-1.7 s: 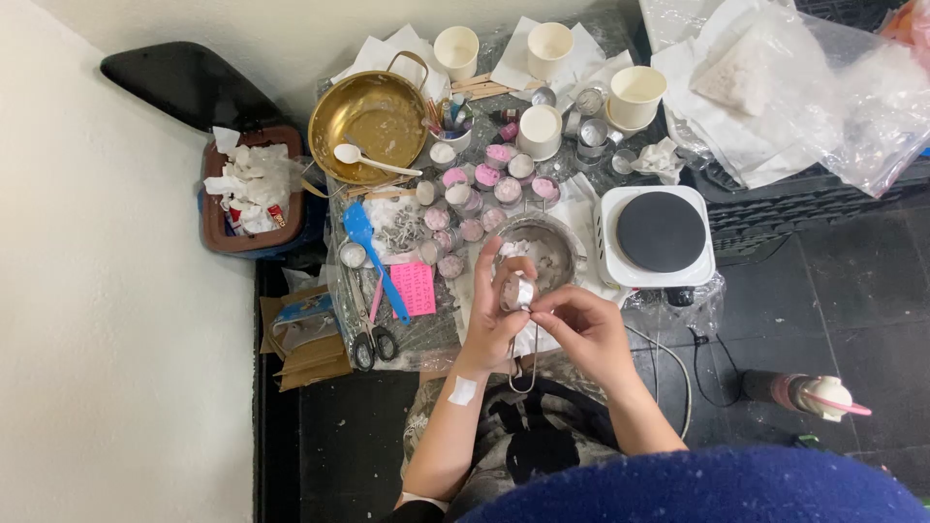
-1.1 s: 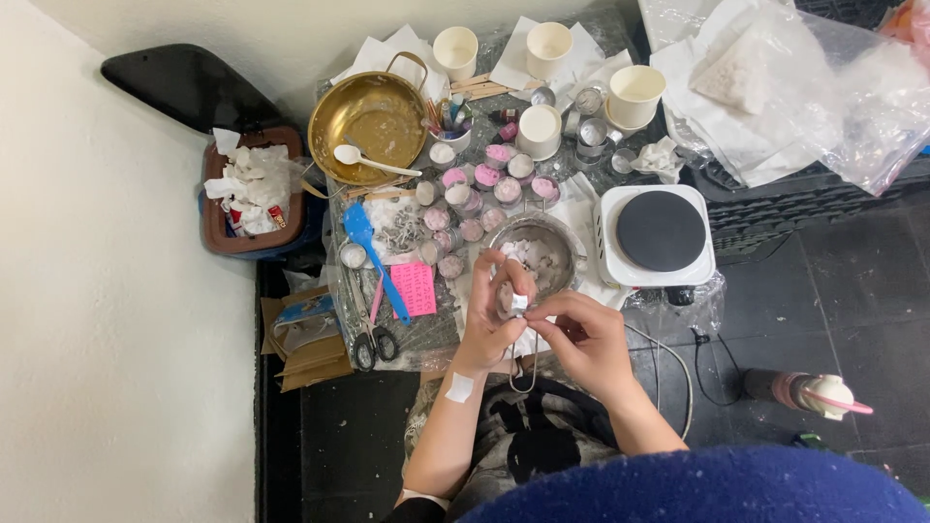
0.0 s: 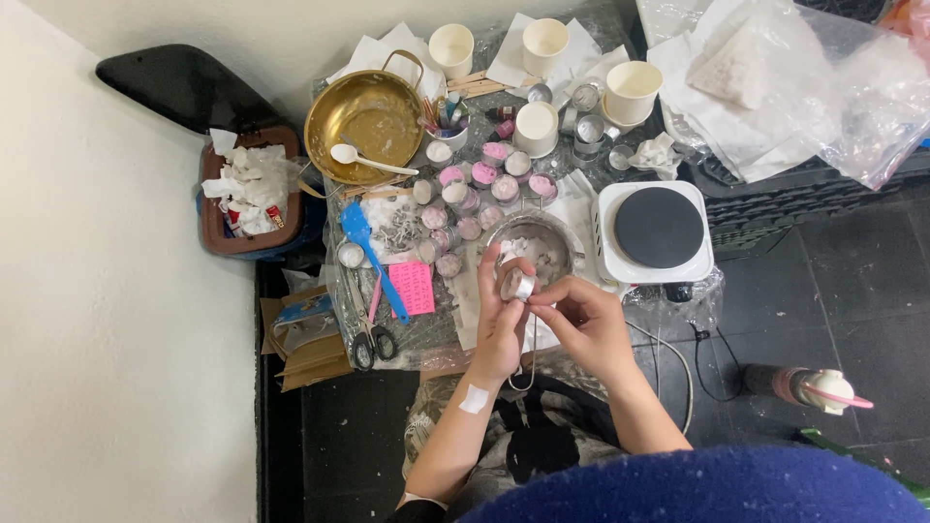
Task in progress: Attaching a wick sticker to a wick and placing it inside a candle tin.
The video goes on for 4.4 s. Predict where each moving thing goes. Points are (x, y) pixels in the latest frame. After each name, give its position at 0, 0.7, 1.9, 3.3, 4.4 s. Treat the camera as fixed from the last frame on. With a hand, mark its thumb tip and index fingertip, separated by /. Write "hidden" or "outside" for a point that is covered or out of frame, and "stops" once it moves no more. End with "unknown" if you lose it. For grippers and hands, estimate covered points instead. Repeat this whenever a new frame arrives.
small metal candle tin with pinkish wax: (517, 286) (510, 278) hidden (423, 293) (423, 293)
small metal candle tin with pale wax: (453, 193) (453, 193) (453, 193) (522, 263) (514, 272)
thin metal pin: (527, 304) hidden (528, 255) (532, 279) (526, 283)
left hand: (521, 301)/(499, 247) (515, 300)/(497, 254) (448, 248)/(436, 226) (530, 279)/(529, 235) (518, 283)/(523, 256)
right hand: (536, 310)/(537, 303) (520, 307)/(521, 301) (540, 269)/(541, 260) (543, 284)/(541, 278) (533, 289)/(532, 281)

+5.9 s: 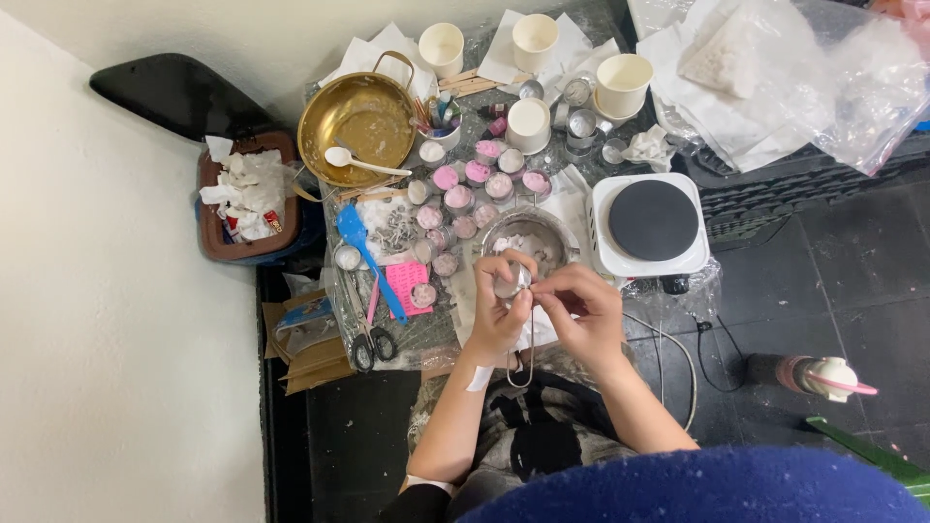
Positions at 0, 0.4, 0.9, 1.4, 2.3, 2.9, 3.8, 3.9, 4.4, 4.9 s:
small metal candle tin with pale wax: (511, 280) (511, 284) (499, 268) (517, 269) (518, 261) (518, 264) (513, 272) (515, 274) (521, 275) (514, 274)
thin metal pin: (529, 289) (527, 284) hidden hidden (542, 261) (536, 263) (533, 269) (536, 268) hidden hidden
left hand: (528, 292)/(509, 276) (531, 291)/(517, 279) (514, 274)/(495, 244) (541, 280)/(521, 250) (529, 276)/(516, 239) (524, 281)/(514, 244) (492, 286)/(512, 244) (495, 287)/(516, 245) (513, 280)/(539, 265) (486, 257)/(531, 260)
right hand: (537, 294)/(538, 288) (535, 288)/(537, 282) (548, 267)/(539, 245) (548, 266)/(556, 269) (551, 267)/(547, 259) (554, 275)/(551, 259) (550, 280)/(547, 269) (552, 279)/(549, 268) (552, 279)/(543, 268) (563, 276)/(539, 244)

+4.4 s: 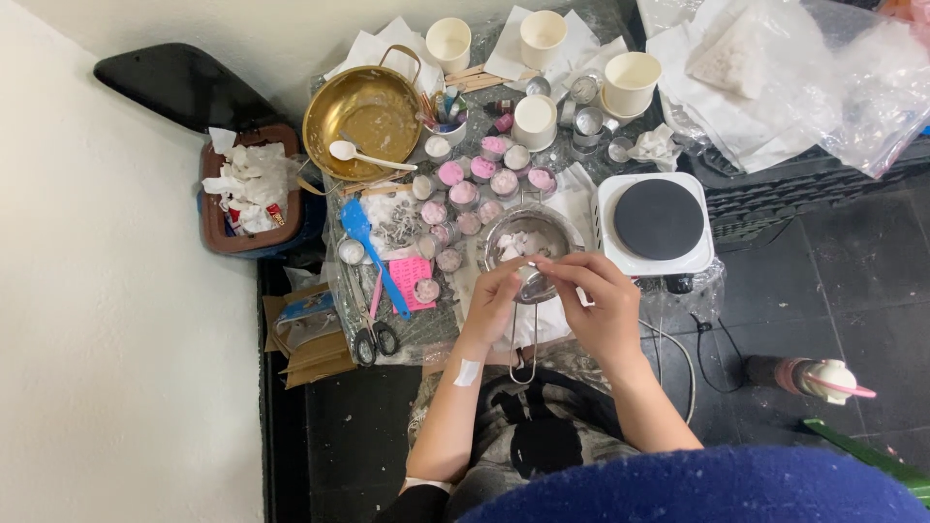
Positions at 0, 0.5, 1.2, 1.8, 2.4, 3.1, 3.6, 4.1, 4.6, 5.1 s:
small metal candle tin with pale wax: (525, 272) (517, 270) (510, 282) (514, 286) (512, 284) (508, 269) (516, 274) (518, 281) (513, 286) (513, 293)
left hand: (516, 276)/(542, 262) (490, 252)/(535, 257) (516, 284)/(524, 278) (518, 296)/(527, 275) (522, 299)/(524, 270) (510, 280)/(513, 248) (523, 293)/(519, 249) (529, 291)/(526, 264) (529, 298)/(515, 269) (533, 299)/(508, 273)
right hand: (556, 275)/(547, 264) (566, 273)/(544, 241) (541, 288)/(535, 281) (545, 282)/(540, 274) (541, 286)/(536, 277) (547, 273)/(545, 264) (534, 295)/(536, 287) (541, 294)/(540, 286) stops

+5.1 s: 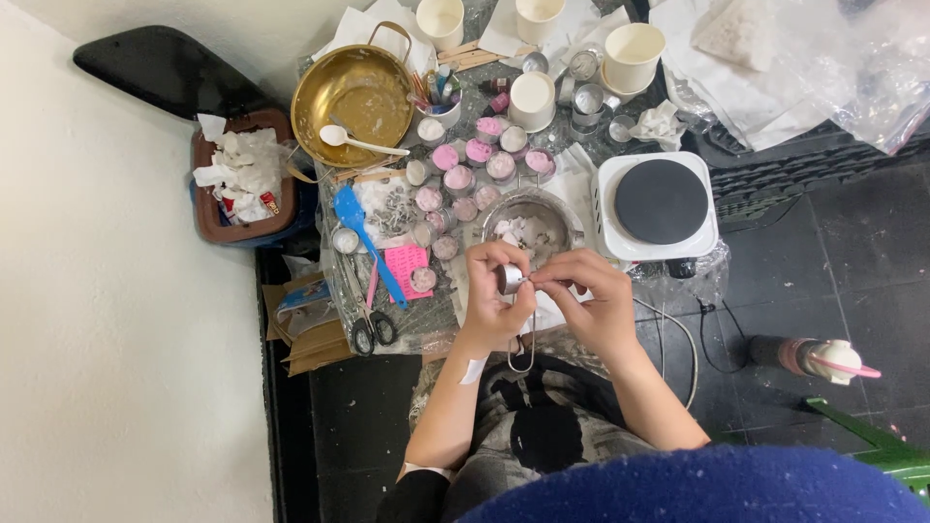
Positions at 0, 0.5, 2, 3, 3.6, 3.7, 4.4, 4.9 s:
small metal candle tin with pale wax: (510, 278) (505, 262) (519, 248) (516, 250) (515, 254) (516, 255) (520, 258) (514, 248)
thin metal pin: (529, 279) (534, 250) (552, 241) (533, 259) (539, 262) (531, 265) hidden hidden
left hand: (531, 284)/(504, 258) (530, 272)/(476, 232) (529, 265)/(520, 226) (533, 264)/(519, 226) (532, 271)/(514, 233) (533, 272)/(515, 234) (540, 273)/(524, 238) (523, 268)/(516, 232)
right hand: (540, 284)/(538, 276) (551, 260)/(540, 242) (571, 252)/(567, 237) (542, 266)/(543, 255) (549, 269)/(549, 259) (541, 273)/(542, 264) (547, 262)/(548, 258) (555, 259)/(539, 229)

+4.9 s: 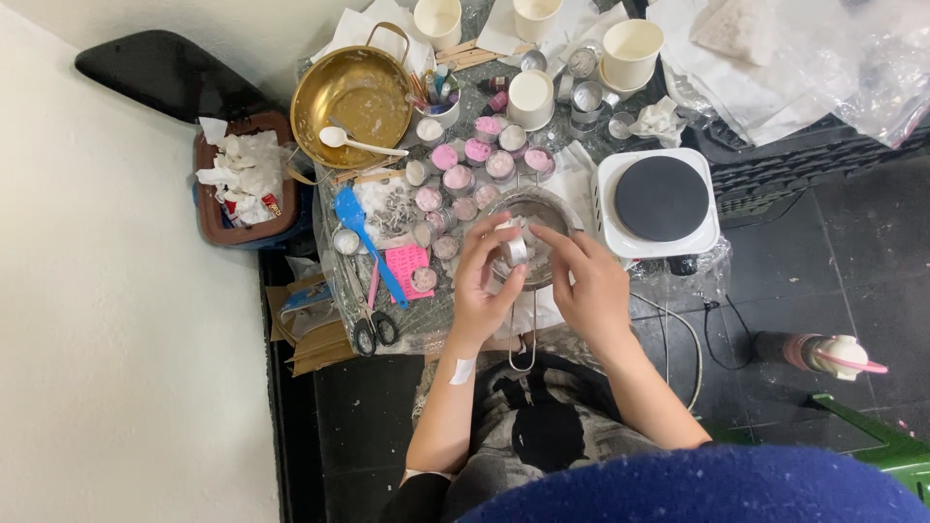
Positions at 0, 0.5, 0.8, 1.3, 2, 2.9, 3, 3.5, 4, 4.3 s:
thin metal pin: hidden (530, 244) (540, 256) (533, 254) (533, 252) (538, 251) (540, 263) (540, 248) (534, 248) (527, 240)
left hand: (522, 267)/(515, 231) (521, 272)/(508, 231) (518, 274)/(504, 229) (497, 265)/(507, 227) (500, 266)/(514, 231) (521, 273)/(511, 235) (521, 274)/(511, 233) (525, 275)/(515, 238) (521, 269)/(508, 235) (519, 273)/(492, 222)
right hand: (555, 257)/(538, 227) (552, 258)/(541, 241) (554, 260)/(546, 252) (546, 257)/(549, 251) (545, 263)/(545, 251) (549, 257)/(546, 245) (551, 268)/(551, 261) (548, 253)/(550, 244) (541, 250)/(546, 243) (538, 255)/(538, 237)

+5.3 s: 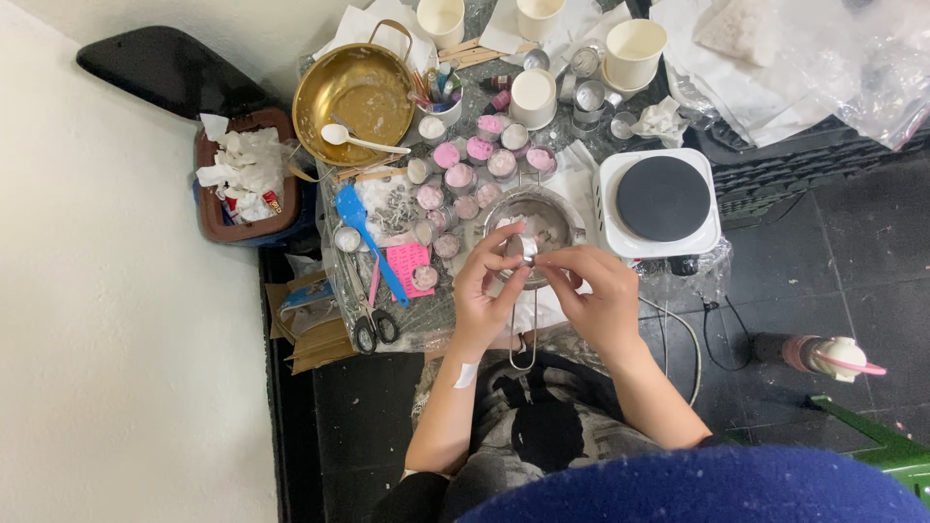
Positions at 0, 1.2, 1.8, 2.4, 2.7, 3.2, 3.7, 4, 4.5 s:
small metal candle tin with pale wax: (520, 250) (517, 258) (508, 259) (509, 253) (509, 250) (508, 251) (513, 255) (510, 255) (504, 263)
thin metal pin: (530, 261) (537, 258) (530, 243) (525, 237) (544, 240) (537, 237) (524, 263) (520, 269) (514, 276)
left hand: (528, 269)/(517, 265) (526, 280)/(498, 237) (516, 280)/(500, 242) (500, 269)/(503, 253) (503, 265)/(507, 249) (499, 263)/(506, 245) (506, 271)/(512, 256) (517, 272)/(512, 256) (511, 276)/(502, 270)
right hand: (545, 267)/(543, 256) (547, 263)/(548, 253) (547, 252)/(541, 241) (551, 255)/(534, 230) (549, 246)/(553, 243) (552, 249)/(545, 235) (535, 269)/(533, 257) (529, 275)/(529, 264) (523, 282)/(523, 277)

